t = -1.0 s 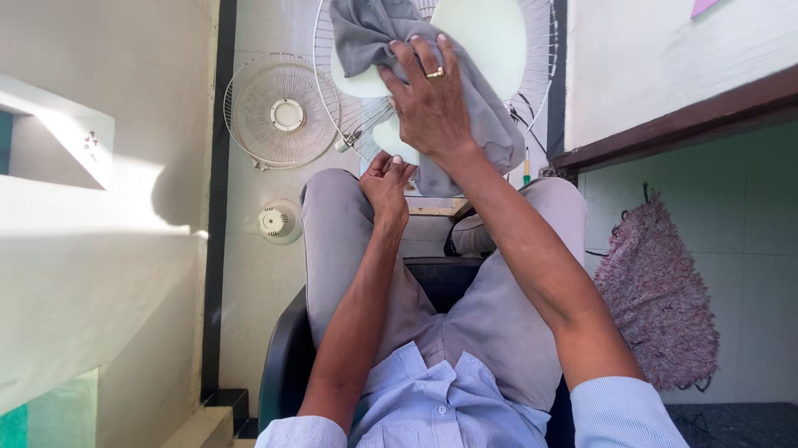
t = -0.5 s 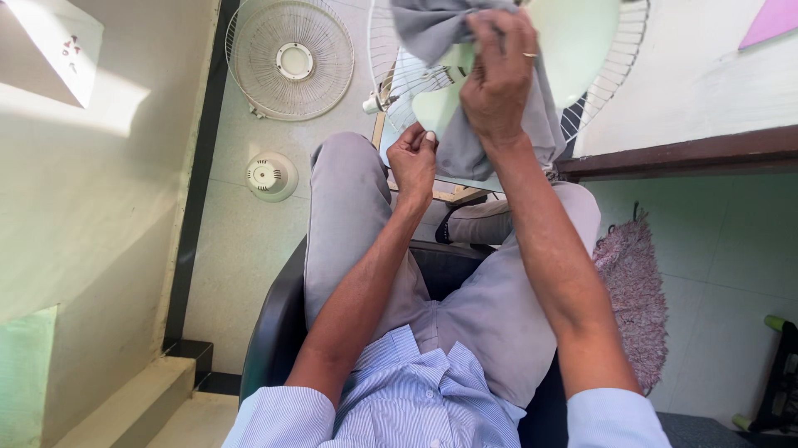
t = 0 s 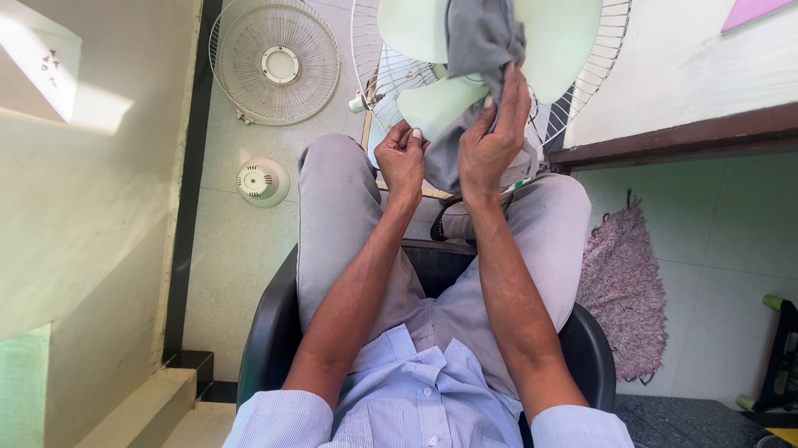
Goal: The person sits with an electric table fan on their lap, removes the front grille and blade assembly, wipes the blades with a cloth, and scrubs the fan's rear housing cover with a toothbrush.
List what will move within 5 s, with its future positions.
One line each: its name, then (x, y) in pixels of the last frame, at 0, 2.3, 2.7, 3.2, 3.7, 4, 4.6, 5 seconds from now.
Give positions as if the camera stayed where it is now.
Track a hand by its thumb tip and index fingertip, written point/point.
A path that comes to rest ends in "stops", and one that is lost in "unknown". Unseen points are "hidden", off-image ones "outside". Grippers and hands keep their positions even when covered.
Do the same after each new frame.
grey cloth: (480, 68) (654, 161) (565, 225) hidden hidden hidden hidden hidden
fan head with blades and rear grille: (489, 56) (411, 33) (394, 40) (410, 55) (451, 52) (465, 39) (498, 25) (513, 16)
left hand: (420, 120)/(418, 103) (378, 124)/(382, 115) (366, 128)/(367, 121) (381, 139)/(382, 132) (316, 30)/(310, 19) (332, 11)/(342, 16) outside (372, 14)/outside
right hand: (492, 95)/(512, 63) (700, 143)/(703, 125) (575, 221)/(579, 213) (549, 97)/(565, 54) (538, 115)/(534, 64) (548, 101)/(544, 61) (596, 91)/(585, 44) (630, 75)/(637, 12)

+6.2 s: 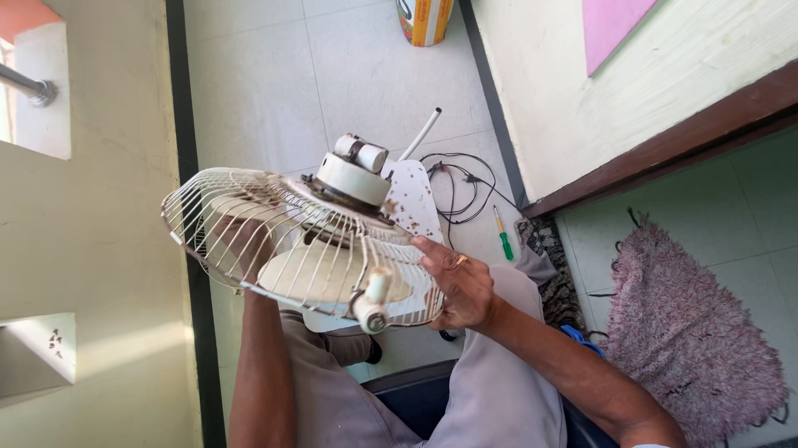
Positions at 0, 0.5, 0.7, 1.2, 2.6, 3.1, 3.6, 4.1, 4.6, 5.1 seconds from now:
fan head with blades and rear grille: (318, 236) (299, 243) (291, 231) (328, 200) (339, 141) (336, 135) (343, 151) (294, 154) (290, 217) (348, 241)
left hand: (282, 206)/(285, 192) (280, 222)/(282, 211) (264, 197)/(266, 187) (232, 191)/(234, 178) (318, 115)/(280, 119) (339, 115)/(306, 140) (330, 155)/(312, 197) (289, 184)/(283, 217) (283, 282)/(290, 299) (361, 312)/(384, 317)
right hand: (424, 315)/(425, 256) (410, 320)/(408, 269) (394, 311)/(407, 262) (414, 265)/(433, 201) unknown

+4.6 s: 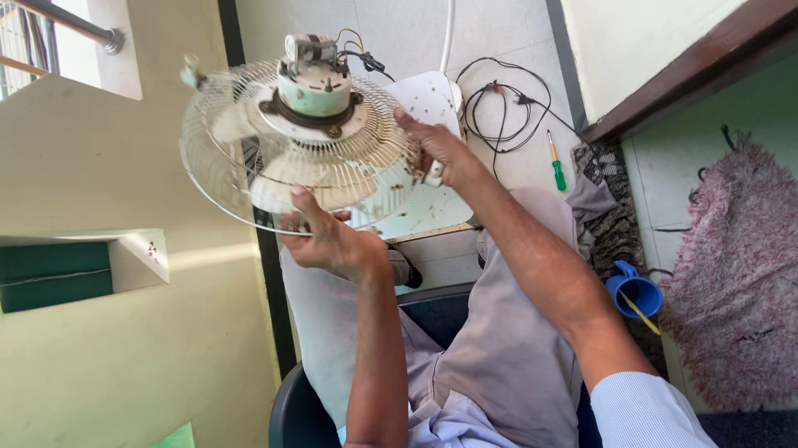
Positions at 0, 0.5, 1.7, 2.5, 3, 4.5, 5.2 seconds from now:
fan head with blades and rear grille: (305, 134) (365, 161) (381, 170) (386, 168) (374, 174) stops
white motor housing cover: hidden hidden (297, 274) (297, 274) (297, 274) (163, 236) (527, 292)
left hand: (296, 192)/(306, 209) (383, 231)/(408, 237) (426, 248)/(448, 249) (435, 243)/(460, 246) (366, 263)/(382, 276) (165, 286)/(201, 232) (504, 250)/(497, 197)
right hand: (397, 113)/(394, 140) (435, 106)/(452, 120) (456, 118)/(478, 109) (476, 105)/(486, 105) (515, 58)/(522, 71) (617, 63)/(608, 55) (633, 298)/(641, 295)

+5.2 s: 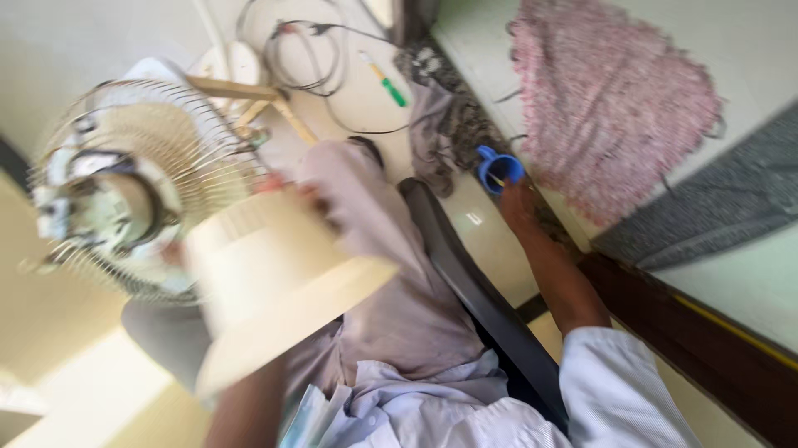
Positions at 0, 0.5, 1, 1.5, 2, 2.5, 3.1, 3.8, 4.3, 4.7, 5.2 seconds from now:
white motor housing cover: (277, 286) (131, 259) outside outside outside outside outside outside outside outside outside
yellow and white toothbrush: (499, 182) (502, 184) (580, 98) (121, 171) (72, 257) (108, 288) (31, 312) (73, 275) (114, 273) (55, 249) (88, 258)
left hand: (291, 230)/(279, 169) (150, 228)/(183, 152) outside outside outside outside outside outside outside outside outside
right hand: (502, 175)/(508, 168) (503, 193)/(514, 190) (586, 105)/(572, 118) (161, 183)/(144, 170) (164, 267)/(71, 268) (183, 284)/(106, 281) (125, 318)/(59, 308) (150, 286)/(90, 279) (177, 277)/(108, 266) (147, 262)/(78, 259) (157, 262)/(93, 256)

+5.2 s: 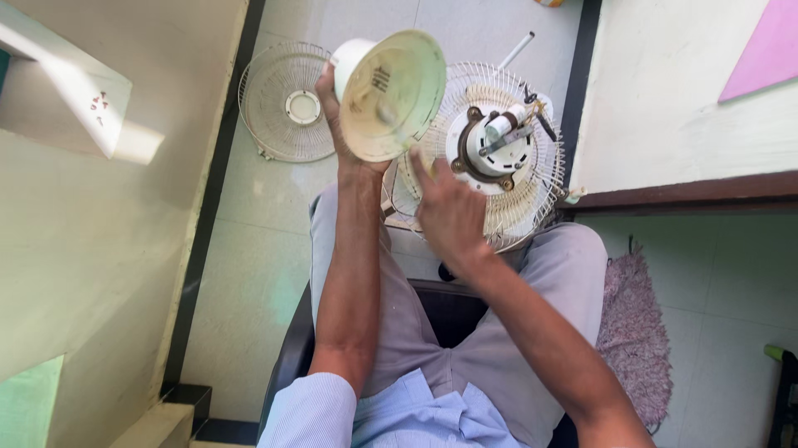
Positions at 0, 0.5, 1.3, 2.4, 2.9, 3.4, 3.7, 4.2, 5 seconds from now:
white motor housing cover: (389, 93) (388, 97) (374, 105) (369, 104) (373, 86) hidden hidden hidden hidden
yellow and white toothbrush: (405, 137) (390, 148) (374, 159) (375, 161) (401, 136) (406, 144) (400, 129) (345, 163) (336, 174)
left hand: (330, 77)/(380, 54) (326, 75)/(370, 52) (361, 85)/(339, 55) (314, 89)/(350, 59) (304, 75)/(354, 50) unknown
right hand: (433, 185)/(413, 141) (424, 191)/(405, 143) (406, 204)/(386, 157) (401, 209)/(390, 163) (422, 199)/(408, 157) (421, 210)/(402, 172) (417, 205)/(396, 164) (385, 213)/(359, 174) (383, 223)/(355, 184)

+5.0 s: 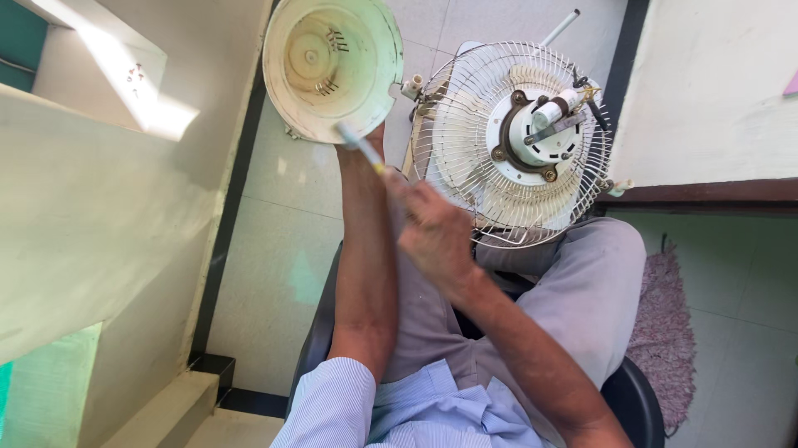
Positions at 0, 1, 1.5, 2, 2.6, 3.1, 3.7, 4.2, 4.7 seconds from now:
white motor housing cover: hidden hidden (361, 60) (367, 61) (367, 63) (378, 62) (328, 49) (300, 79) (273, 108)
yellow and white toothbrush: (370, 157) (353, 157) (414, 119) (429, 77) (429, 90) (437, 73) outside (571, 345) (567, 338)
right hand: (416, 209)/(390, 168) (394, 217)/(370, 175) (451, 172)/(427, 130) (458, 157)/(439, 109) (448, 160)/(437, 112) (455, 144)/(443, 96) (787, 228)/(793, 204) (569, 350)/(577, 352) (563, 337)/(564, 344)

